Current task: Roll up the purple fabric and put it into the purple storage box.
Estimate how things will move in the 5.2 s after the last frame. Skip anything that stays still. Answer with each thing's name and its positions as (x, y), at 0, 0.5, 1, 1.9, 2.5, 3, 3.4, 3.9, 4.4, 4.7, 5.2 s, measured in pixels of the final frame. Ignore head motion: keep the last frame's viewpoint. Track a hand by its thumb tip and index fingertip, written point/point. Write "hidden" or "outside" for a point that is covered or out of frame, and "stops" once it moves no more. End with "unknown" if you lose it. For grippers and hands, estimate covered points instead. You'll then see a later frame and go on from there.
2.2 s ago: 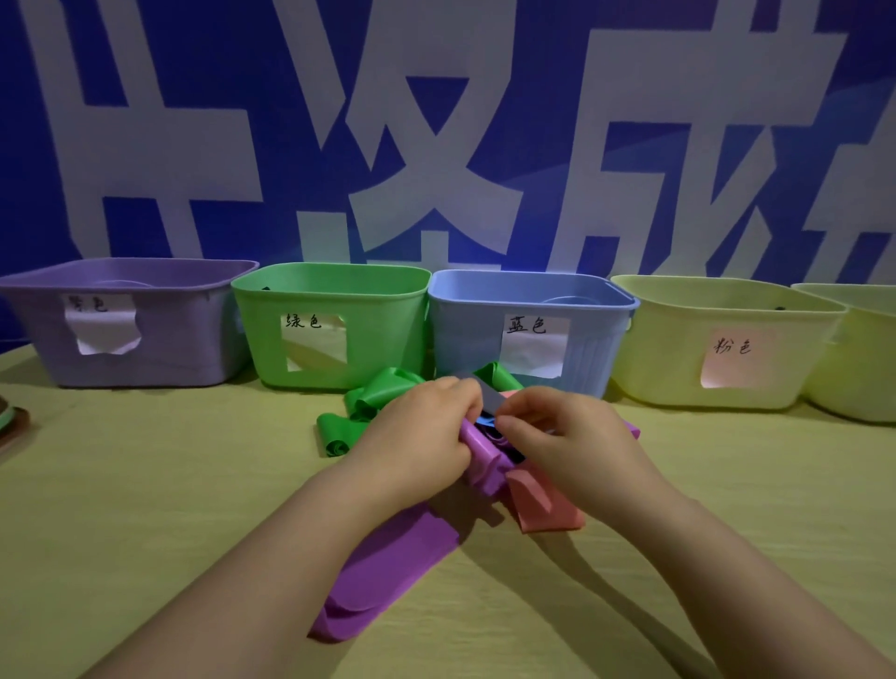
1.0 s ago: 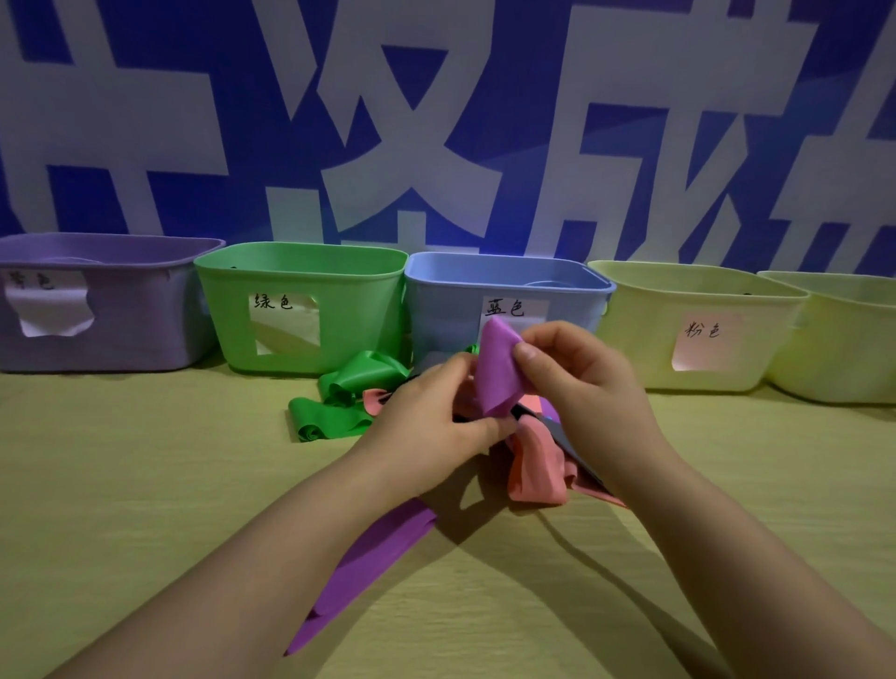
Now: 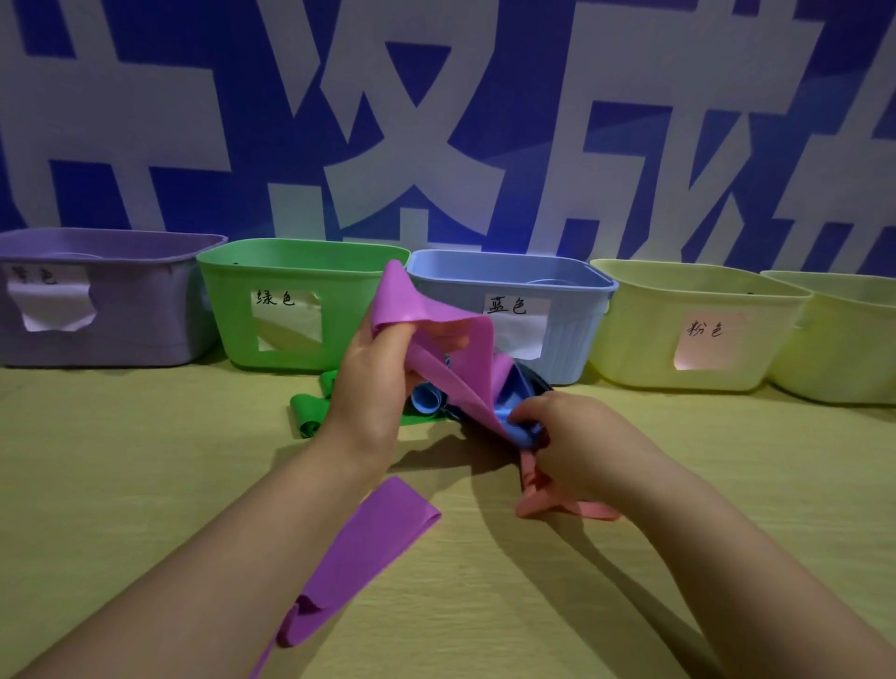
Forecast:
purple fabric band: (445, 343) (442, 328) (374, 311) (472, 336) (510, 364) (511, 390) (498, 404) (493, 410) (495, 410) (493, 413) (491, 418)
pink fabric band: (549, 493) (576, 487) (583, 489) (571, 499) stops
blue fabric band: (515, 412) (541, 400) (547, 405) (514, 458) stops
dark gray fabric band: (533, 381) (559, 376) (564, 393) hidden hidden hidden hidden hidden hidden hidden hidden
left hand: (414, 287)/(441, 304) (415, 285)/(422, 291) (332, 240)/(345, 235) (516, 367)/(475, 328) (533, 374)/(478, 284) (510, 363)/(520, 353) (488, 360)/(500, 354) (485, 367)/(493, 359) (489, 370)/(517, 361) (485, 373)/(510, 369) (491, 374)/(497, 372)
right hand: (514, 481)/(504, 415) (548, 416)/(550, 412) (551, 420)/(573, 434) (501, 380)/(489, 304) (508, 356)/(524, 334) (502, 352)/(511, 331) (498, 361)/(511, 344) (494, 366)/(501, 363) (498, 362)/(498, 368) (498, 362)/(498, 388) (493, 366)/(494, 398)

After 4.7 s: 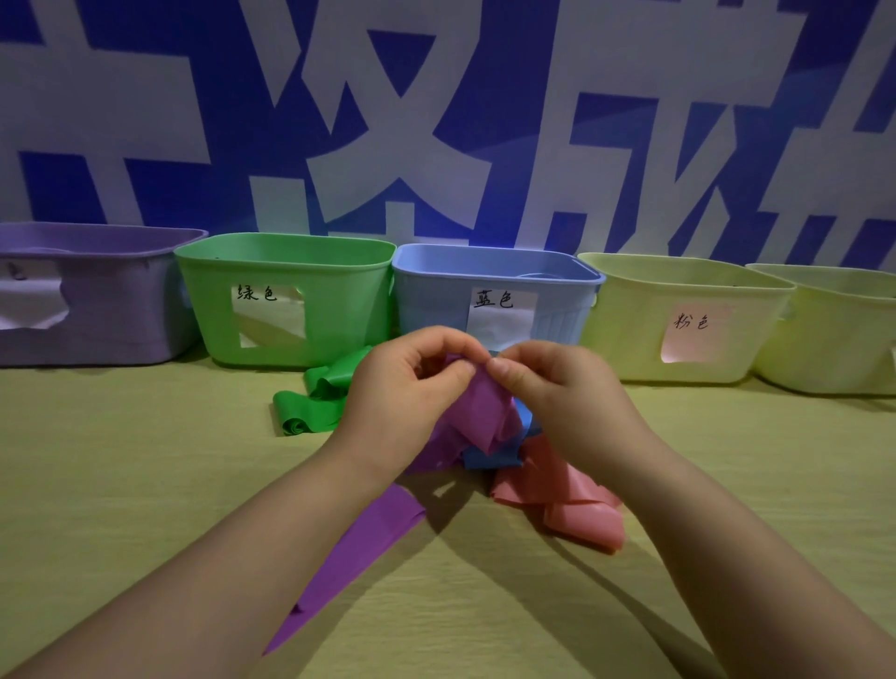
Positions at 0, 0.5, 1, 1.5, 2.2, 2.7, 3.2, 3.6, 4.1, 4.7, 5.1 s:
purple fabric band: (477, 407) (476, 413) (482, 417) (481, 414) (481, 412) (484, 400) (486, 390) (483, 393) (484, 388) (480, 391) (474, 406)
left hand: (470, 366)/(494, 362) (476, 368)/(482, 366) (484, 367)/(492, 375) (486, 377)/(482, 382) (502, 375)/(484, 380) (486, 366)/(483, 389) (486, 370)/(480, 350) (481, 361)/(471, 365) (488, 373)/(484, 343) (476, 360)/(477, 345) (488, 353)/(485, 339)
right hand: (483, 355)/(483, 382) (478, 359)/(479, 392) (472, 382)/(492, 388) (481, 369)/(481, 400) (479, 378)/(494, 384) (491, 354)/(478, 363) (490, 358)/(487, 365) (473, 361)/(477, 355) (488, 355)/(492, 361) (485, 363)/(488, 352) (488, 334)/(482, 378)

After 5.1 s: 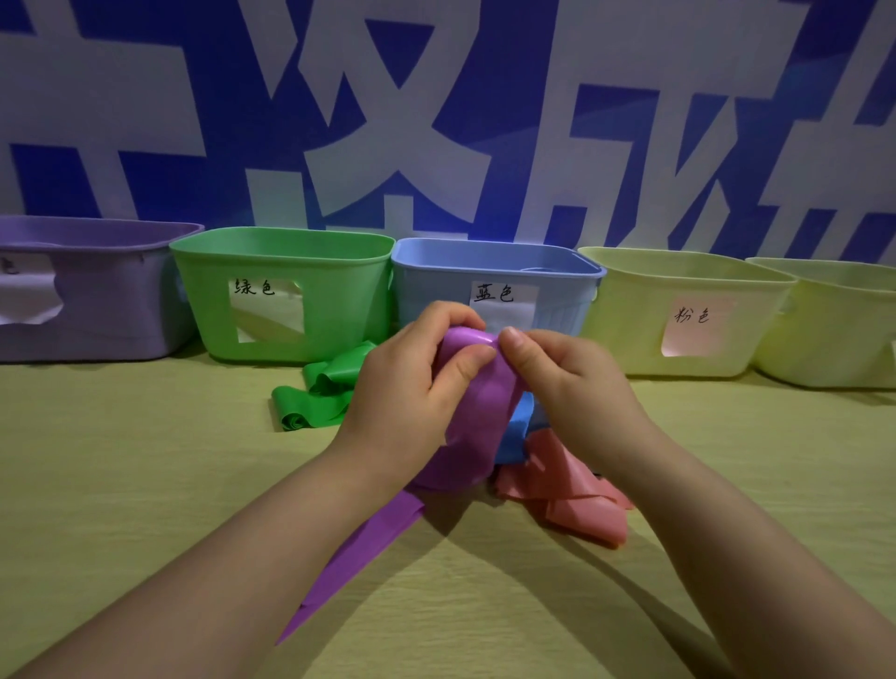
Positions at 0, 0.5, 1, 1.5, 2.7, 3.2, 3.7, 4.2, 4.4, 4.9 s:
purple fabric band: (476, 399) (479, 406) (491, 408) (494, 407) (491, 403) (475, 400) (482, 394) (475, 383) (472, 382) (479, 361)
left hand: (490, 346)/(487, 331) (480, 334)/(469, 359) (487, 343)/(475, 361) (516, 372)/(487, 367) (496, 365)/(480, 363) (482, 345)/(480, 344) (515, 374)/(488, 346) (499, 345)/(478, 345) (489, 341)/(472, 346) (510, 366)/(478, 346)
right hand: (491, 326)/(484, 371) (476, 353)/(487, 355) (497, 323)/(501, 382) (489, 341)/(494, 352) (490, 349)/(487, 334) (495, 330)/(503, 379) (490, 336)/(502, 368) (484, 349)/(480, 332) (485, 365)/(484, 339) (500, 324)/(489, 381)

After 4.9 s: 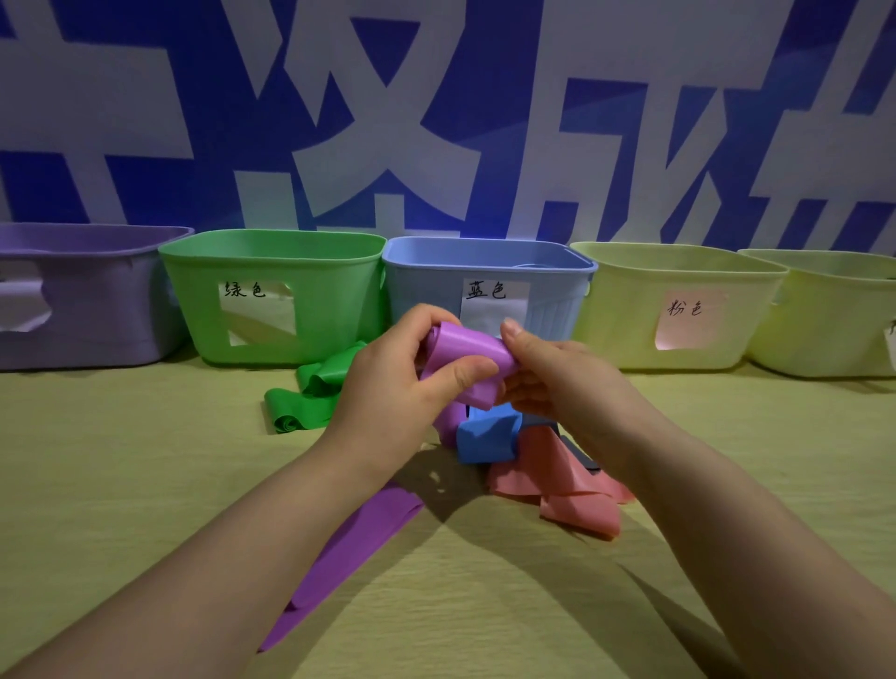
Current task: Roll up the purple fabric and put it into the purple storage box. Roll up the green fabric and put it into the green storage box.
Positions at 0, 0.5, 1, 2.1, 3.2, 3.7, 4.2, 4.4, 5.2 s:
purple fabric band: (469, 358) (447, 349) (374, 245) outside hidden hidden hidden hidden hidden
green fabric band: (309, 392) (309, 392) (309, 392) (309, 392) (309, 392) (309, 392) (225, 375) (229, 352) (301, 298)
left hand: (500, 362)/(468, 343) (484, 326)/(424, 358) (402, 233)/(389, 252) outside (32, 271)/(43, 266) (233, 326)/(246, 323) (294, 401)/(299, 359) (303, 376)/(312, 317) (415, 355)/(389, 278)
right hand: (490, 321)/(480, 378) (467, 362)/(457, 367) (414, 258)/(395, 298) outside (142, 248)/(134, 251) (252, 313)/(234, 316) (323, 373)/(305, 372) (327, 362)/(320, 338) (392, 321)/(401, 317)

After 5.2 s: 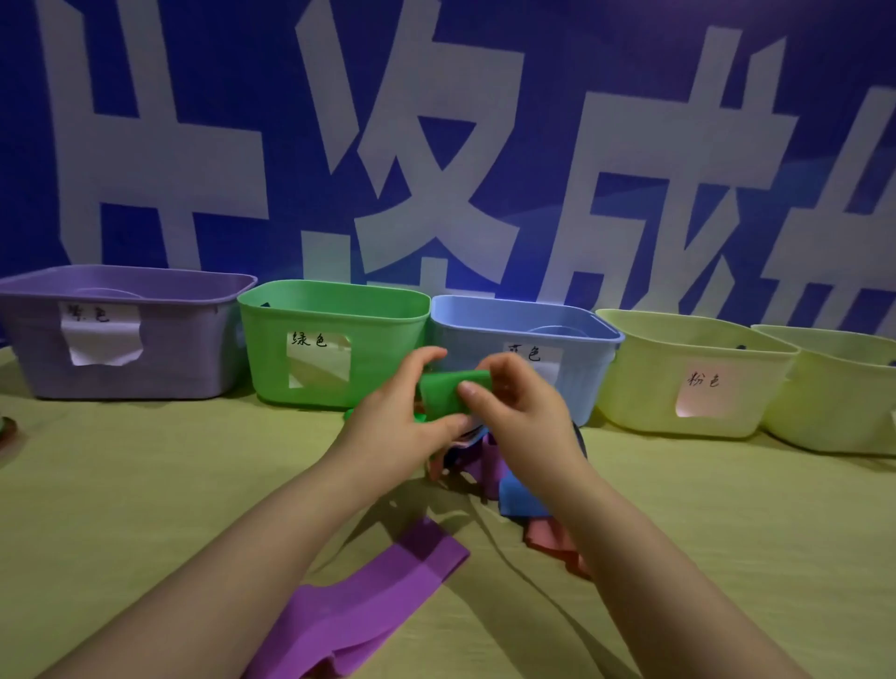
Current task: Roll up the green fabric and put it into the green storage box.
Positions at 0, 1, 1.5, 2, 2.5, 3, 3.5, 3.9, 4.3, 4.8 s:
green fabric band: (448, 393) (425, 412) (447, 448) (441, 474) (440, 475) (436, 470) (427, 454) (432, 453) (431, 440) (436, 434)
left hand: (473, 415)/(451, 346) (338, 403)/(340, 399) (465, 411)/(473, 378) (454, 428)/(456, 420) (458, 436)/(458, 426) (448, 415)/(452, 429) (446, 413)/(449, 409) (452, 405)/(445, 414) (441, 406)/(439, 401) (447, 411)/(446, 404)
right hand: (456, 385)/(466, 383) (497, 404)/(519, 376) (446, 428)/(454, 398) (439, 441)/(457, 419) (440, 438)/(457, 418) (439, 427)/(439, 422) (441, 412)/(437, 406) (447, 408)/(443, 421) (438, 415)/(447, 402) (453, 395)/(449, 423)

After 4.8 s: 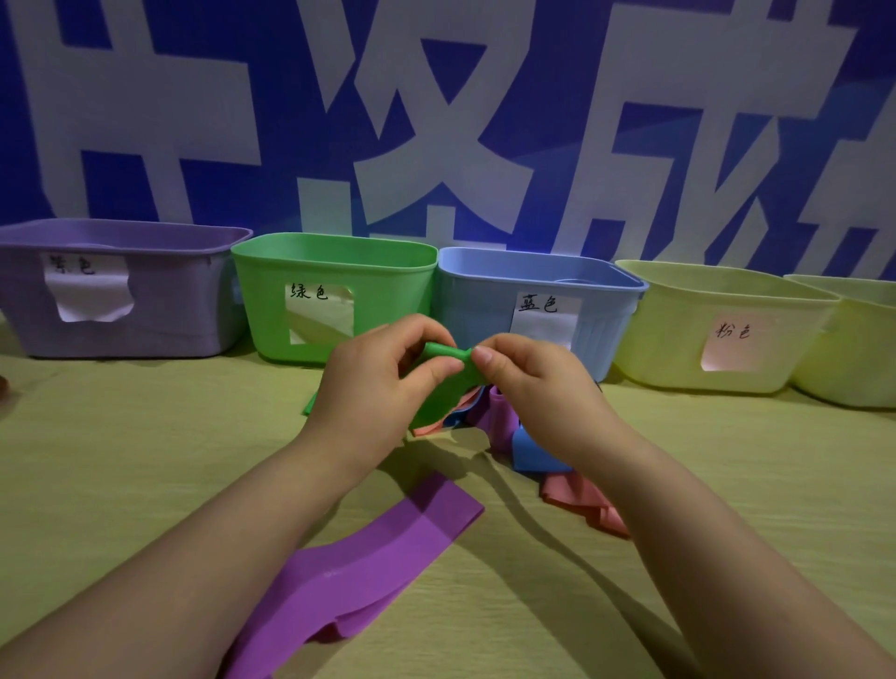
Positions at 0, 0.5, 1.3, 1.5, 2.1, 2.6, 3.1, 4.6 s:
left hand: (459, 358)/(458, 351) (462, 360)/(462, 339) (463, 358)/(464, 341) (453, 346)/(453, 351) (467, 348)/(462, 343) (462, 348)/(464, 335) (453, 332)/(445, 331) (470, 369)/(456, 337)
right hand: (466, 341)/(462, 370) (471, 331)/(469, 362) (464, 343)/(465, 355) (458, 348)/(464, 312) (454, 342)/(460, 334) (471, 330)/(455, 366) (460, 349)/(462, 344) (487, 311)/(486, 372)

